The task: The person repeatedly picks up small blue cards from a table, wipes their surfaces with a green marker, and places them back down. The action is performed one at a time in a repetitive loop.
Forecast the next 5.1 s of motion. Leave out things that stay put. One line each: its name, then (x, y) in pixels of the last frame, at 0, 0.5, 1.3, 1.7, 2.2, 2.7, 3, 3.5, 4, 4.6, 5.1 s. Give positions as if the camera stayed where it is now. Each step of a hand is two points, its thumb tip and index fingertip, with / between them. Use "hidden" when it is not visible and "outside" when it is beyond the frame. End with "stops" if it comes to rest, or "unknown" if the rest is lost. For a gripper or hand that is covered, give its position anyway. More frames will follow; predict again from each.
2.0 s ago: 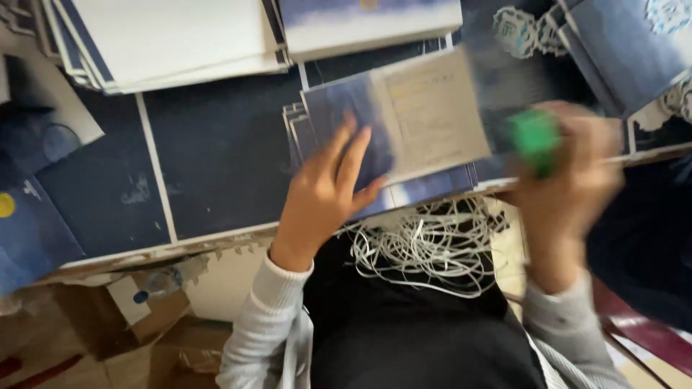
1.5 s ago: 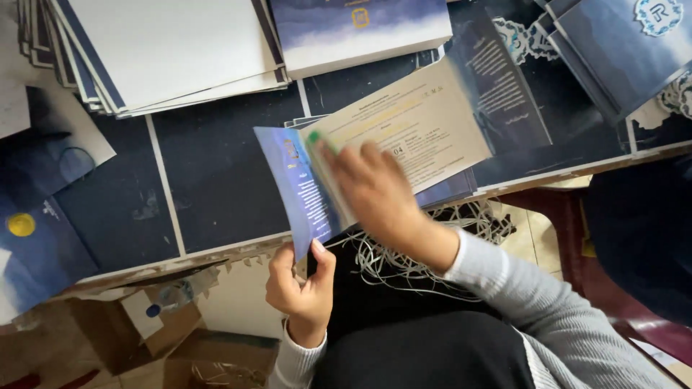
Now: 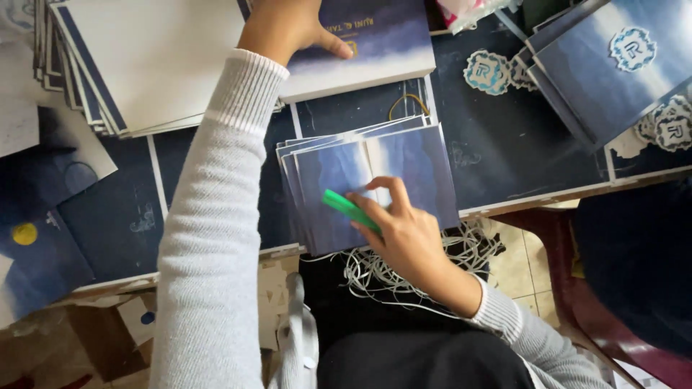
green highlighter marker: (353, 212) (386, 193) (475, 170) (471, 170) (515, 172) (355, 260) (384, 293) (560, 240) (471, 297) (533, 240) (593, 239)
blue cover board with brown back: (346, 32) (358, 90) (379, 199) (380, 199) (371, 225) stops
blue gatefold invitation card: (141, 54) (141, 54) (141, 54) (153, 63) hidden (387, 161) (409, 220) (246, 272) (0, 311) outside (399, 235)
thin white tape backing strip: hidden hidden hidden hidden hidden hidden hidden (429, 209) (363, 255) hidden hidden
right hand: (354, 220)/(351, 194) (386, 208)/(389, 188) (445, 187)/(468, 168) (444, 188)/(466, 171) (485, 169)/(502, 169) (351, 228)/(359, 221) (352, 276)/(371, 274) (495, 246)/(516, 251) (478, 319)/(475, 294) (480, 259)/(487, 268) (507, 239)/(523, 208)

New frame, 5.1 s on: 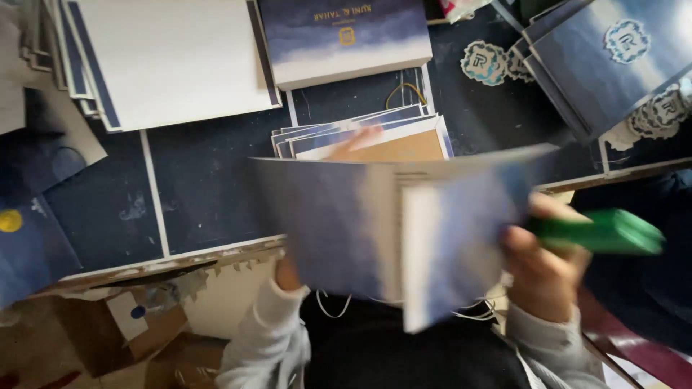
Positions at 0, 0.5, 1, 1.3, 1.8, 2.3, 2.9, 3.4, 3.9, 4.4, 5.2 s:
green highlighter marker: (595, 233) (545, 271) (467, 200) (461, 189) (462, 188) (468, 186) (462, 183) (454, 179) (485, 150) (489, 169) (461, 206)
blue gatefold invitation card: (402, 227) (387, 251) (378, 194) (375, 184) (374, 183) (380, 189) (378, 190) (375, 189) (372, 186) stops
left hand: (307, 143)/(314, 132) (273, 232)/(295, 232) (322, 212)/(309, 229) (316, 208)/(307, 224) (314, 204)/(306, 220) (317, 190)/(308, 209) (315, 191)/(308, 210) (317, 195)/(308, 213) (319, 191)/(298, 216) (314, 192)/(298, 217) (320, 190)/(298, 218)
right hand: (509, 234)/(525, 202) (486, 246)/(529, 190) (448, 185)/(451, 150) (442, 180)/(444, 142) (443, 178)/(444, 145) (445, 179)/(447, 148) (442, 177)/(443, 146) (442, 179)/(439, 141) (447, 178)/(452, 143) (449, 197)/(458, 194) (461, 198)/(457, 188)

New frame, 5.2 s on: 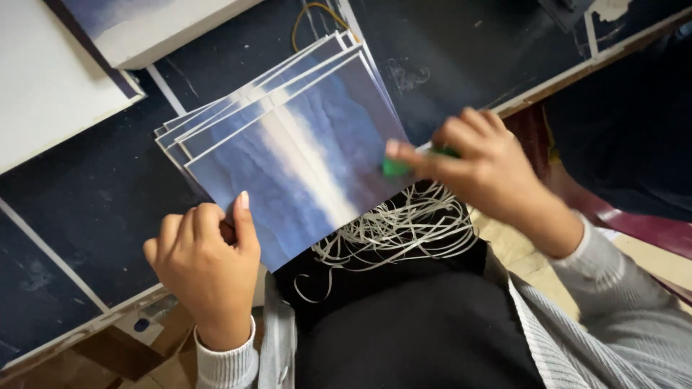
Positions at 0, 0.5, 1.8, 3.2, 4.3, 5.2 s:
green highlighter marker: (416, 161) (327, 93) (359, 161) (329, 137) (310, 33) (398, 62)
blue gatefold invitation card: (299, 162) (296, 182) (285, 171) (255, 186) (280, 157) (294, 154)
left hand: (241, 192)/(226, 234) (230, 196)/(220, 228) (311, 225)/(236, 176) (239, 227)/(222, 233) (248, 213)/(220, 215) (264, 122)/(243, 106)
right hand: (415, 149)/(405, 142) (335, 93)/(301, 87) (340, 226)/(350, 134) (309, 152)/(343, 79) (312, 81)/(306, 52) (379, 76)/(357, 74)

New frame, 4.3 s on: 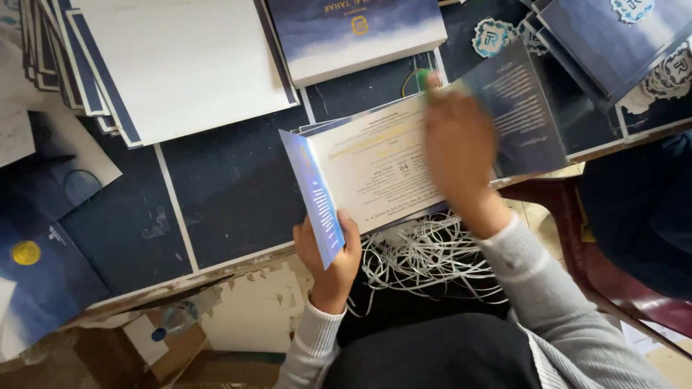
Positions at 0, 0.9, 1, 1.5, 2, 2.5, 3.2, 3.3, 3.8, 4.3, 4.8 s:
green highlighter marker: (427, 86) (498, 107) (418, 125) (386, 164) (387, 162) (615, 160) (496, 156) (415, 200) (405, 274) (570, 201) (514, 241)
blue gatefold invitation card: (389, 164) (443, 140) (427, 142) (421, 140) stops
blue cover board with brown back: (358, 17) (358, 17) (358, 17) (354, 11) (356, 5) (437, 160) (442, 208) stops
blue gatefold invitation card: (184, 63) (184, 63) (184, 63) (184, 63) (184, 63) (184, 63) (180, 85) (201, 91) (471, 137) (333, 209) (3, 295)
thin white tape backing strip: hidden hidden hidden hidden hidden hidden hidden hidden hidden (534, 196) (489, 242)
left hand: (343, 210)/(324, 205) (375, 142)/(365, 127) (376, 114)/(366, 113) (338, 30)/outside (339, 26)/outside (419, 203)/(426, 160) (165, 170)/(161, 160) (212, 210)/(203, 196) (386, 261)/(391, 207) (301, 239)/(275, 209) outside
right hand: (418, 119)/(421, 98) (487, 112)/(463, 113) (417, 151)/(400, 145) (384, 176)/(396, 181) (386, 176)/(396, 179) (624, 149)/(589, 145) (443, 171)/(460, 154) (386, 199)/(398, 183) (397, 247)/(401, 235) (512, 228)/(525, 233) (506, 265)/(506, 255)

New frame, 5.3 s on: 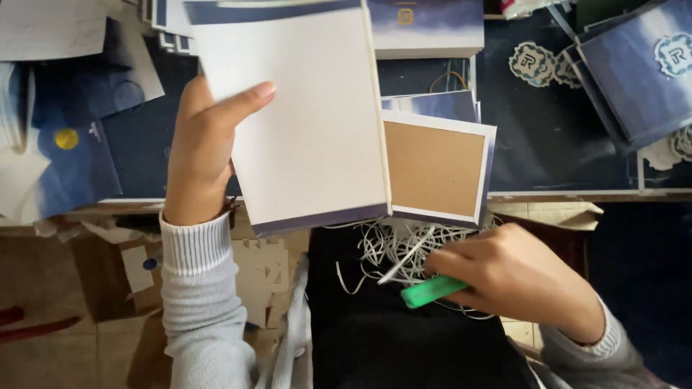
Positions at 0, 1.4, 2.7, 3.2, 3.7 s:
green highlighter marker: (435, 290) (399, 291) (607, 270) (450, 282) (571, 208)
blue gatefold invitation card: (297, 117) (363, 189) (306, 240) (306, 149) (443, 160)
left hand: (271, 86)/(279, 57) (367, 151)/(356, 160) (277, 230)/(297, 225) (273, 191)/(289, 193) (357, 150)/(357, 93)
right hand: (429, 284)/(436, 265) (385, 266)/(404, 278) (563, 287)/(595, 283) (446, 325)/(416, 261) (491, 206)/(514, 177)

